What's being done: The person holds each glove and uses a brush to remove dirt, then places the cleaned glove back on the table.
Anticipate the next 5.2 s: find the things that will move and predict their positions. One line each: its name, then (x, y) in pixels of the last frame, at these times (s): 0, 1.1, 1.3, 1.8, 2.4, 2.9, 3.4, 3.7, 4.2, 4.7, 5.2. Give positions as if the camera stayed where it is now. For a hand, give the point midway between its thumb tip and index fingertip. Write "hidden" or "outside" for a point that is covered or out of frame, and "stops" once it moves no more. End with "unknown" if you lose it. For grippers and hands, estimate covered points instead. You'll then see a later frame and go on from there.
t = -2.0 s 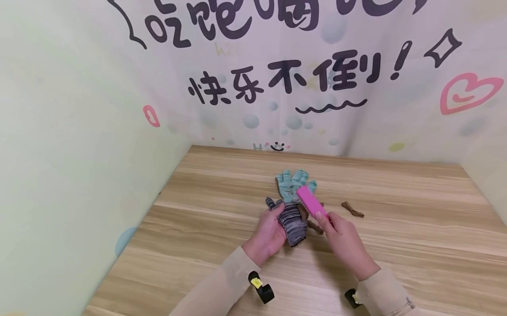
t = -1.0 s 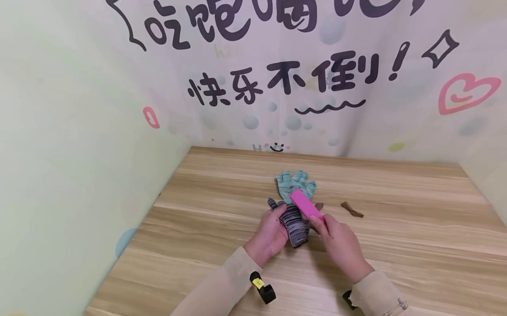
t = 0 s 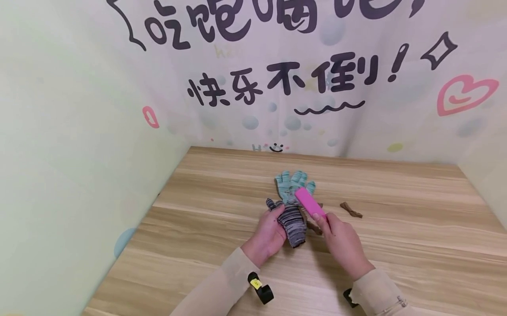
pink brush: (310, 205) (310, 200) (313, 200) (319, 199) (302, 205) (307, 204) (314, 203) (319, 204) (324, 202) (327, 203) (332, 202)
right hand: (317, 221) (317, 216) (319, 215) (325, 215) (310, 220) (314, 219) (320, 218) (324, 219) (331, 220) (333, 219) (336, 219)

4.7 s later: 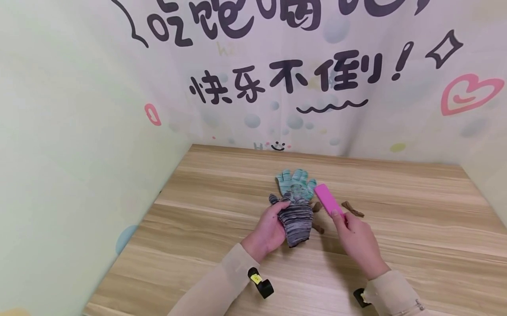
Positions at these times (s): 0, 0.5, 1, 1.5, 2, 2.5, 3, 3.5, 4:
pink brush: (329, 202) (333, 201) (324, 205) (316, 210) (323, 212) (323, 212) (315, 211) (320, 213) (331, 212)
left hand: (292, 200) (283, 199) (275, 194) (264, 190) (261, 187) (254, 181) (284, 199) (290, 212) (287, 208)
right hand: (335, 218) (338, 218) (328, 219) (321, 222) (329, 226) (329, 226) (322, 225) (326, 227) (339, 225)

